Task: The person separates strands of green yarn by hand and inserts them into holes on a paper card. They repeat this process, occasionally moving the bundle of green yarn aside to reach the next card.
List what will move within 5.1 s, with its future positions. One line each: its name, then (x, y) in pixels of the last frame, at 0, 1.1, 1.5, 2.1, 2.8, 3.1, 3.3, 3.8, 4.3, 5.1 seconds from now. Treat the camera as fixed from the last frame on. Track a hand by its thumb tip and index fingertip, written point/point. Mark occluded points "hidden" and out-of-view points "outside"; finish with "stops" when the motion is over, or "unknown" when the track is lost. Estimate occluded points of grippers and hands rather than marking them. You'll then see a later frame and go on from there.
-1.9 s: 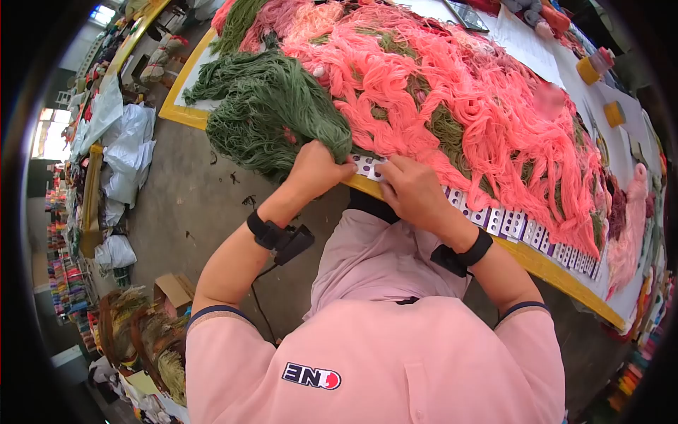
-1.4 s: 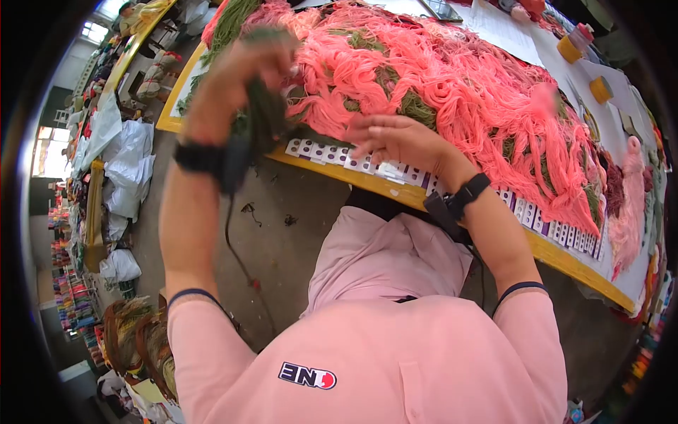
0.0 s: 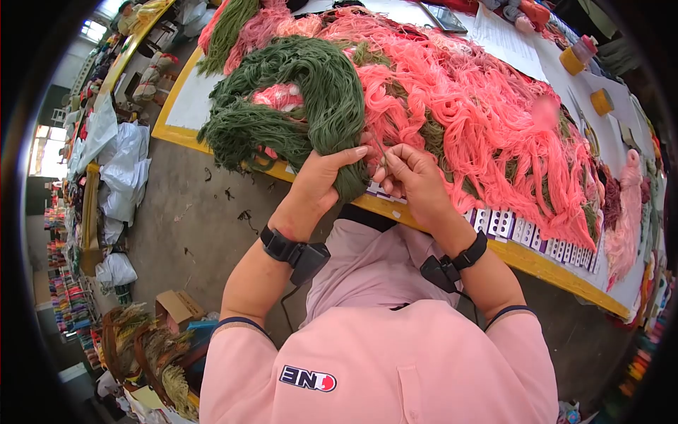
dark green yarn bundle: (293, 106) (292, 110) (292, 110) (276, 111) (274, 118) (276, 122) (279, 121) (277, 120) (280, 120) (186, 93)
green yarn strand: (379, 146) (372, 152) (365, 145) (379, 128) (490, 172) (488, 169) (492, 172) (480, 178) (463, 183) (313, 140)
left hand: (360, 149)/(367, 137) (347, 137)/(364, 135) (341, 135)/(365, 134) (226, 92)/(238, 83) (349, 148)/(349, 149) (366, 170)/(368, 167) (372, 173)/(373, 165) (358, 161)/(356, 158) (364, 159)/(361, 155) (150, 18)/(158, 11)
right hand: (391, 154)/(385, 163) (372, 163)/(370, 164) (360, 155)/(356, 155) (450, 154)/(442, 165) (402, 168)/(402, 166) (383, 171)/(384, 167) (383, 167)/(386, 163) (383, 172)/(389, 168) (383, 172)/(387, 177) (391, 154)/(388, 168)

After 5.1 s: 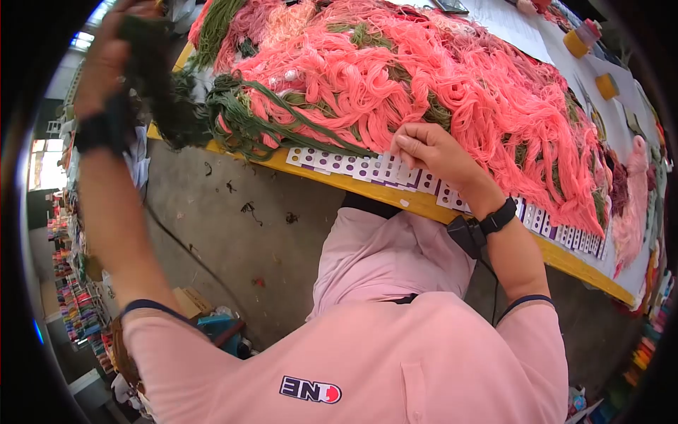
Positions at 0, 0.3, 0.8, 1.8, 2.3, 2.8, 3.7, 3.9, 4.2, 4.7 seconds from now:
dark green yarn bundle: (175, 90) (267, 107) (278, 113) stops
left hand: (131, 19)/(139, 11) (339, 98)/(368, 100) (351, 105)/(387, 112) (365, 142)/(372, 122) (359, 149)/(366, 128) (358, 150)/(365, 127) (360, 150)/(366, 126) (361, 150)/(368, 124) (366, 153)/(372, 126) (365, 155)/(367, 133)
right hand: (396, 140)/(394, 155) (390, 132)/(388, 136) (376, 143)/(376, 142) (395, 141)/(391, 147) (400, 139)/(395, 146) (403, 140)/(397, 147) (397, 140)/(392, 143) (382, 154)/(380, 153) (377, 158)/(377, 160) (393, 147)/(387, 153)

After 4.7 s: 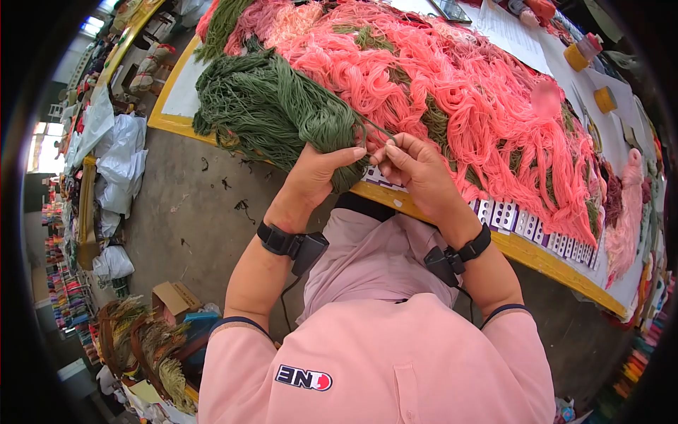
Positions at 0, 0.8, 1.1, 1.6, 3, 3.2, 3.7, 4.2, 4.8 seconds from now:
dark green yarn bundle: (278, 109) (268, 105) (227, 97) (275, 102) (283, 103) (277, 102) (274, 82) (295, 107) (288, 106)
green yarn strand: (377, 130) (365, 133) (427, 101) (494, 186) (391, 155) (377, 149) (351, 137) hidden hidden
left hand: (362, 151)/(365, 131) (266, 102)/(284, 82) (159, 86)/(165, 79) (364, 137)/(368, 142) (384, 155)/(383, 152) (344, 116)/(343, 114) (324, 53)/(341, 55) (361, 117)/(388, 124) (368, 143)/(374, 126)
right hand: (389, 146)/(384, 151) (405, 151)/(398, 157) (594, 172)/(592, 179) (409, 156)/(409, 156) (398, 158)/(399, 161) (397, 157)/(399, 169) (423, 127)/(410, 129) (387, 153)/(384, 156) (406, 142)/(399, 148)

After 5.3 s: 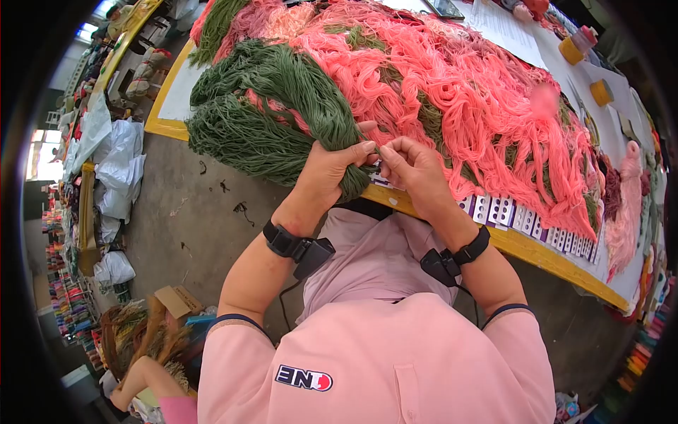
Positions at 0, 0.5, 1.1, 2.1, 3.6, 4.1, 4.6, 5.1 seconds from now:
dark green yarn bundle: (281, 109) (278, 110) (278, 110) (278, 111) (242, 107) (275, 111) stops
green yarn strand: (375, 152) (379, 154) (379, 155) (377, 146) (418, 113) (522, 178) (501, 168) (494, 173)
left hand: (372, 146)/(372, 127) (369, 152)/(372, 128) (368, 153)/(374, 129) (361, 140)/(374, 126) (180, 85)/(189, 75) (359, 123)/(363, 124) (387, 159)/(391, 154) (373, 157)/(369, 155)
right hand: (387, 149)/(383, 156) (391, 145)/(387, 152) (394, 142)/(390, 151) (371, 162)/(370, 160) (550, 161)/(550, 160) (468, 154)/(466, 148) (402, 156)/(403, 154) (404, 154)/(406, 151)

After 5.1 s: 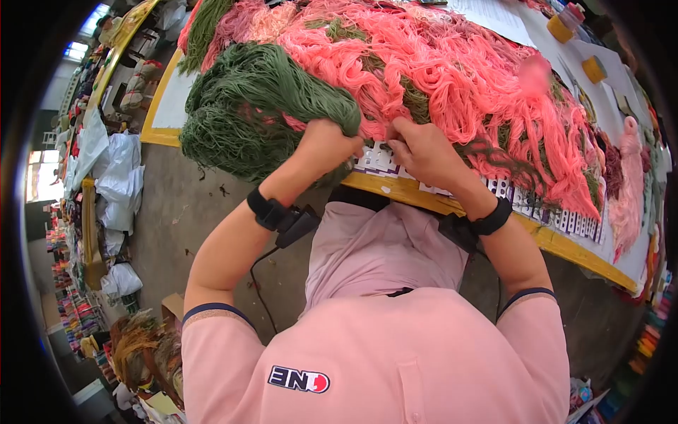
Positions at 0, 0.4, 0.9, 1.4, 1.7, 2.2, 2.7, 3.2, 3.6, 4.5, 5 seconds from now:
dark green yarn bundle: (263, 110) (264, 111) (263, 111) (262, 110) (260, 110) (262, 108) (260, 111) (262, 110) (261, 111) (271, 103) (194, 93)
green yarn strand: (487, 154) (486, 157) (488, 157) (489, 157) (488, 155) (486, 154) (482, 155) (486, 155) (484, 158) (379, 138) (309, 121)
left hand: (362, 146)/(358, 145) (367, 147)/(363, 144) (366, 156)/(364, 150) (367, 152)/(368, 148) (365, 133)/(365, 132) (377, 137)/(375, 135) (362, 145)/(364, 142) (373, 145)/(373, 145) (362, 138)/(361, 134) (357, 127)/(359, 128) (152, 43)/(159, 40)
right hand: (393, 141)/(395, 138) (392, 143)/(394, 138) (394, 144)/(396, 138) (397, 137)/(399, 138) (400, 136)/(399, 137) (390, 142)/(391, 134) (393, 144)/(395, 142) (388, 143)/(391, 140) (390, 146)/(393, 142) (392, 146)/(395, 156) (393, 152)/(392, 149)

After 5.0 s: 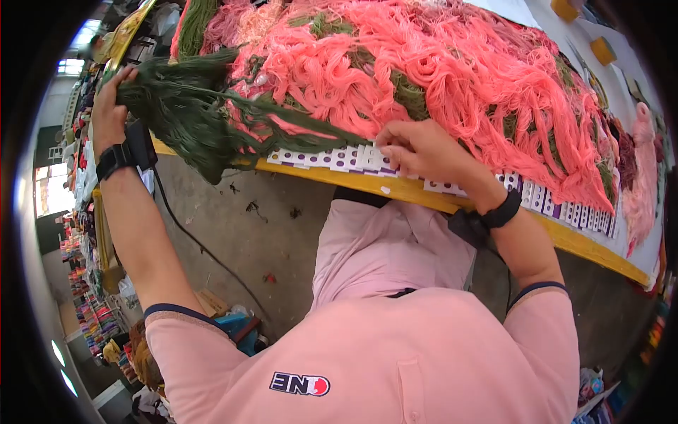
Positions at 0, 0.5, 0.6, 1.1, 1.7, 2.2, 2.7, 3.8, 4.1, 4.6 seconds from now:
dark green yarn bundle: (185, 106) (237, 114) (235, 118) (256, 132) (253, 134) (252, 136) (247, 133) (255, 131) (245, 131) (220, 114)
green yarn strand: (302, 123) (344, 139) (344, 139) hidden hidden hidden hidden hidden hidden hidden
green yarn strand: hidden hidden hidden hidden (371, 155) (358, 148) (356, 142) (365, 136) (362, 137) (463, 91)
left hand: (135, 64)/(142, 60) (320, 89)/(316, 88) (319, 87)/(315, 85) (347, 98)/(373, 91) (337, 131)/(362, 128) (327, 133)/(359, 130) (321, 130)/(349, 124) (360, 157)/(357, 125) (325, 154)/(335, 123) (149, 90)/(154, 79)
right hand: (388, 152)/(388, 149) (398, 154)/(389, 146) (400, 153)/(387, 147) (406, 112)/(394, 110) (383, 149)/(379, 155) (364, 153)/(364, 157) (365, 151)/(364, 152) (376, 156)/(374, 157) (389, 152)/(385, 156) (648, 184)/(646, 186)

